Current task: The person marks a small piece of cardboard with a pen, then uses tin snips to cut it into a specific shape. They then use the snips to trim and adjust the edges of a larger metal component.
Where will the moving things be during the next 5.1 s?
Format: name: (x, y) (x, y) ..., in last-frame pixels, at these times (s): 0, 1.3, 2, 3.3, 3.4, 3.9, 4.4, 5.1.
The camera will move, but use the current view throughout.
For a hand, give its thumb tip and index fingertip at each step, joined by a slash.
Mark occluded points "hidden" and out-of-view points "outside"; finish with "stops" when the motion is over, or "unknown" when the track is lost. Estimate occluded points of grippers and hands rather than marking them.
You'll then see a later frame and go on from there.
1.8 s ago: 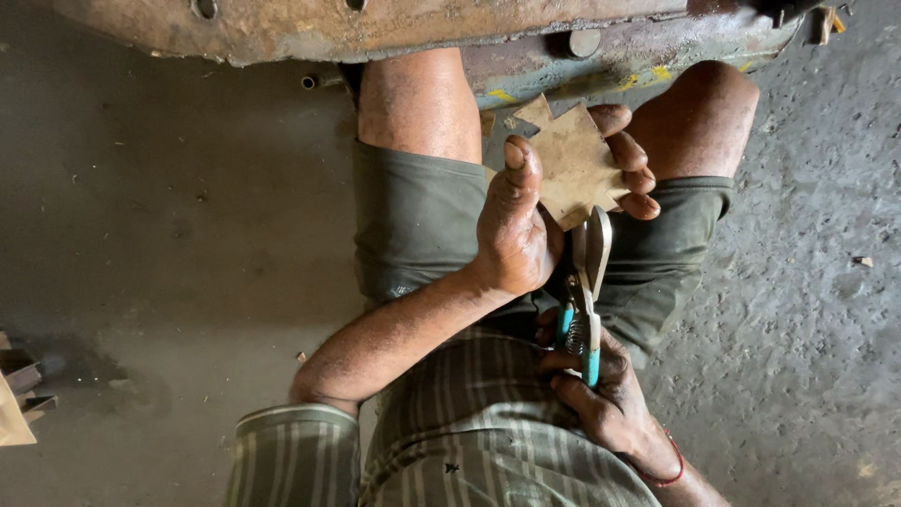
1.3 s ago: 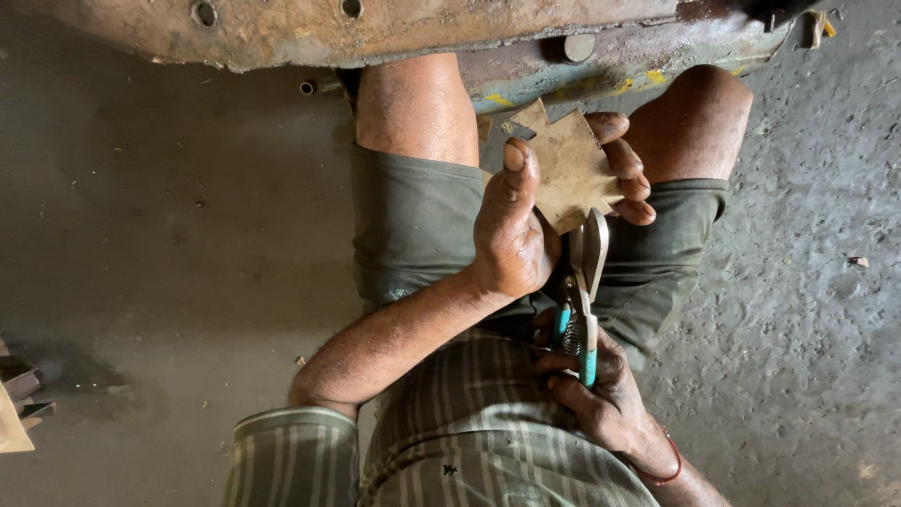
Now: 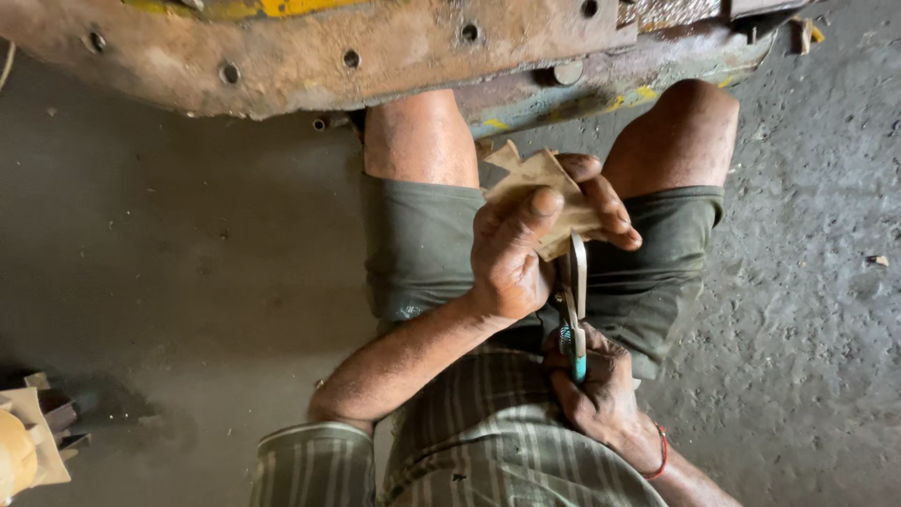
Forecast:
teal-handled tin snips: (574, 308) (602, 304) (596, 303) (573, 297) (569, 297) (565, 294) (605, 289) (557, 301)
small notched cardboard piece: (556, 197) (570, 196) (564, 207) (549, 210) (546, 209) (544, 213) (526, 181) (551, 179)
left hand: (536, 196)/(590, 176) (580, 215)/(583, 211) (575, 226)/(582, 212) (561, 228)/(563, 218) (557, 224)/(559, 213) (556, 231)/(559, 217) (526, 192)/(525, 185) (538, 171)/(579, 111)
right hand: (560, 373)/(550, 364) (573, 385)/(568, 327) (567, 385)/(562, 321) (556, 372)/(544, 354) (552, 369)/(543, 356) (548, 369)/(540, 360) (567, 373)/(550, 359) (562, 379)/(539, 335)

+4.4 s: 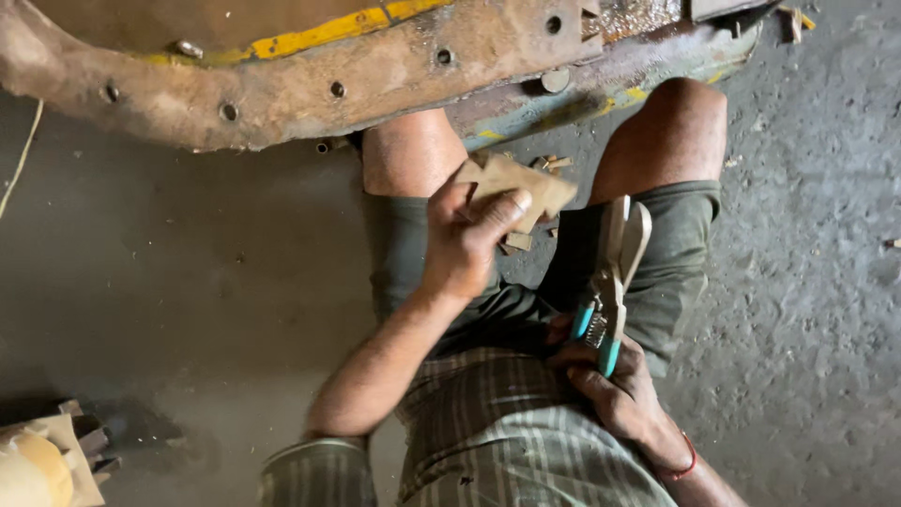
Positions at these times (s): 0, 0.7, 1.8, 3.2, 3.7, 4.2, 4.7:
teal-handled tin snips: (608, 289) (559, 305) (565, 311) (539, 309) (551, 304) (556, 302) (588, 332)
small notched cardboard piece: (518, 189) (540, 186) (568, 197) (551, 211) (541, 202) (508, 181) (508, 187)
left hand: (518, 199)/(518, 192) (526, 178)/(562, 118) (549, 196)/(596, 156) (522, 207)/(566, 192) (514, 198)/(559, 164) (464, 177)/(512, 131) (467, 191)/(511, 134)
right hand: (576, 375)/(557, 362) (572, 381)/(545, 338) (575, 401)/(551, 386) (552, 366)/(548, 358) (569, 377)/(554, 360) (592, 348)/(593, 329) (635, 365)/(633, 340)

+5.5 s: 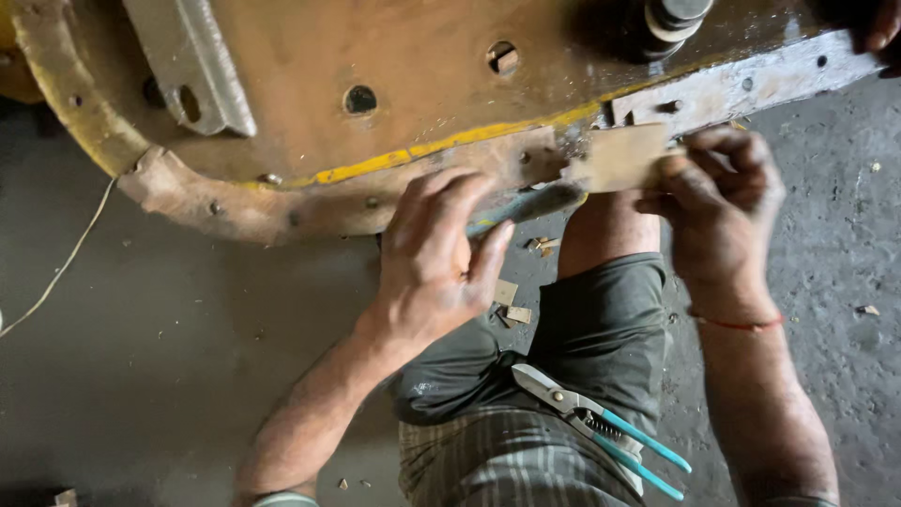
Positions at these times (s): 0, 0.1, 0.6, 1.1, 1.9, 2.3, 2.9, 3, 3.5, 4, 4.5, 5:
teal-handled tin snips: (588, 420) (588, 420) (588, 420) (588, 420) (588, 420) (588, 420) (588, 420) (588, 420) (588, 420) (582, 407) (569, 398) (638, 377)
small notched cardboard piece: (622, 158) (597, 157) (582, 148) (584, 146) (578, 146) (572, 150) (572, 149) (570, 148) (572, 149) (573, 134) stops
left hand: (508, 226)/(487, 177) (530, 216)/(512, 164) (539, 195)/(540, 173) (540, 195)/(539, 173) (537, 203)/(527, 164) (517, 208)/(527, 186) (528, 208)/(525, 181) (527, 207)/(524, 182) (523, 210)/(532, 185) (588, 255)/(586, 165) (560, 227)/(574, 114) (463, 267)/(417, 219)
right hand: (678, 162)/(701, 148) (647, 156)/(670, 143) (617, 154)/(631, 146) (612, 174)/(628, 140) (590, 188)/(607, 147) (587, 193)/(600, 160) (584, 203)/(603, 164) (576, 213)/(588, 177) (594, 211)/(601, 161) (623, 434)/(615, 391) (628, 443)/(605, 414) (639, 434)/(647, 423)

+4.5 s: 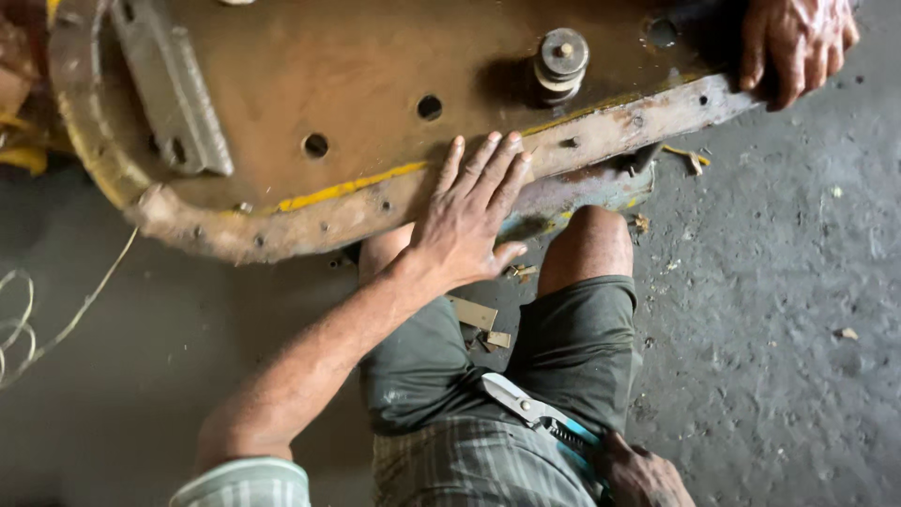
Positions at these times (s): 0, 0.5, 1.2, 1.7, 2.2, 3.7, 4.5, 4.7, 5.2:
teal-handled tin snips: (552, 424) (608, 399) (437, 398) (396, 449) (335, 474) (226, 470) (196, 401) (193, 398) (187, 401)
long curved brown gasket strip with holes: (313, 231) (313, 231) (313, 231) (313, 231) (313, 231) (313, 231) (313, 231) (313, 231) (329, 291)
left hand: (520, 254)/(521, 155) (419, 288)/(373, 246) (387, 355)/(371, 335) (293, 359)/(285, 345) (251, 239)/(202, 179) (207, 242)/(232, 210) (237, 254)/(278, 237) (234, 261)/(261, 236) (208, 279)/(267, 258)
right hand: (611, 470)/(589, 441) (612, 456)/(621, 446) (482, 380)/(468, 366) outside/(418, 494) outside outside (76, 455)/(98, 424) (76, 445)/(99, 414) (80, 480)/(100, 431)

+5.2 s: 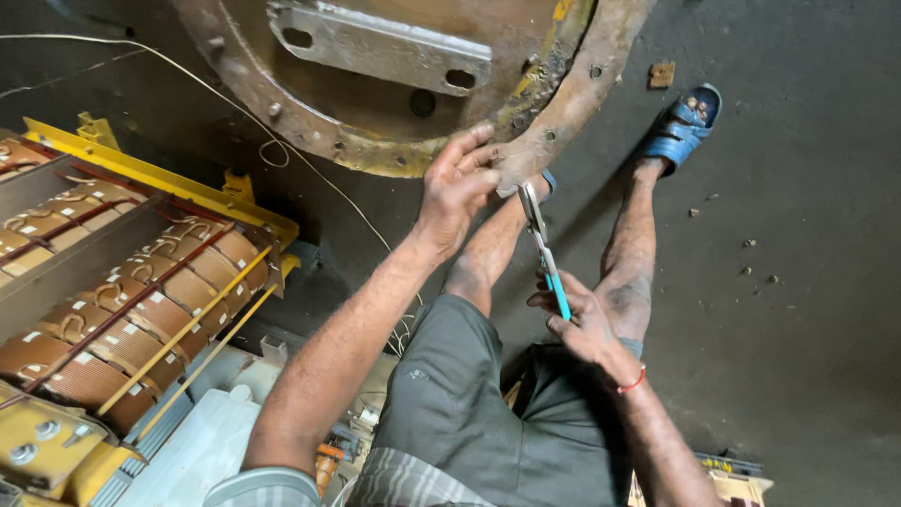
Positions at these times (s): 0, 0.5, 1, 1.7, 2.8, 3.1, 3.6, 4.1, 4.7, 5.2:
teal-handled tin snips: (545, 253) (551, 259) (591, 283) (551, 274) (548, 254) (547, 255) (545, 254) (545, 249) (535, 237) (532, 223)
long curved brown gasket strip with holes: (591, 77) (571, 69) (581, 58) (587, 64) (574, 71) (570, 67) (573, 68) (568, 68) (573, 67) (563, 82)
left hand: (490, 182)/(489, 135) (498, 179)/(488, 162) (532, 219)/(530, 198) (496, 179)/(487, 155) (496, 177)/(492, 157) (492, 172)/(492, 153) (495, 167)/(492, 155) (492, 161)/(488, 151) (491, 167)/(492, 163) (492, 175)/(489, 161)
right hand: (557, 323)/(534, 302) (557, 335)/(538, 320) (579, 354)/(562, 334) (547, 345)/(532, 329) (563, 327)/(538, 313) (561, 329)/(537, 311) (559, 330)/(536, 312) (560, 319)/(546, 308) (551, 305)/(540, 296) (549, 292)/(545, 284)

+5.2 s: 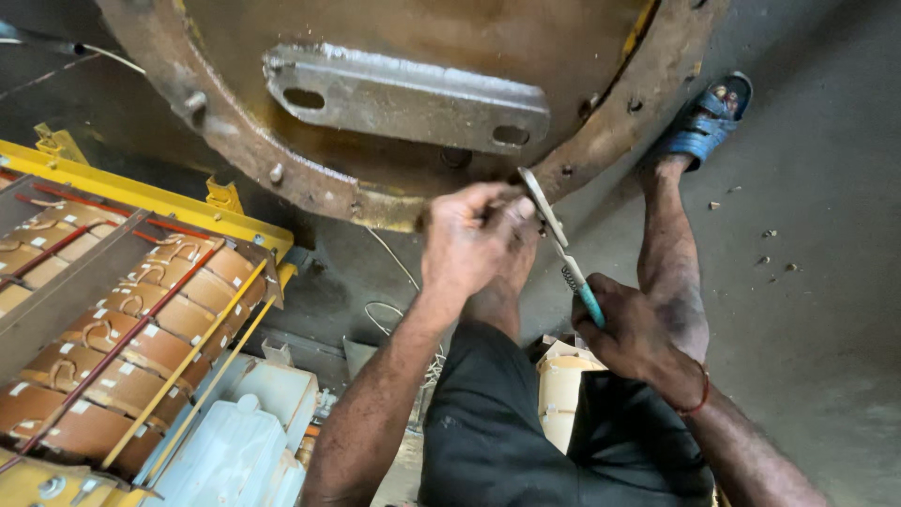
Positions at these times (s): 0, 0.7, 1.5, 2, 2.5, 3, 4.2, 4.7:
teal-handled tin snips: (562, 249) (550, 325) (381, 325) (374, 318) (402, 308) (344, 280) (345, 273) (337, 272)
left hand: (525, 210)/(519, 194) (380, 255)/(372, 229) (361, 211)/(374, 186) (335, 197)/(364, 188) (303, 189)/(364, 177) (335, 183)/(378, 182) (341, 175)/(382, 176) (326, 211)/(372, 143)
right hand: (585, 327)/(580, 318) (549, 399)/(546, 374) (364, 400)/(353, 385) (346, 383)/(336, 367) (367, 371)/(360, 356) (300, 343)/(292, 323) (293, 329)/(288, 310) (282, 330)/(276, 310)

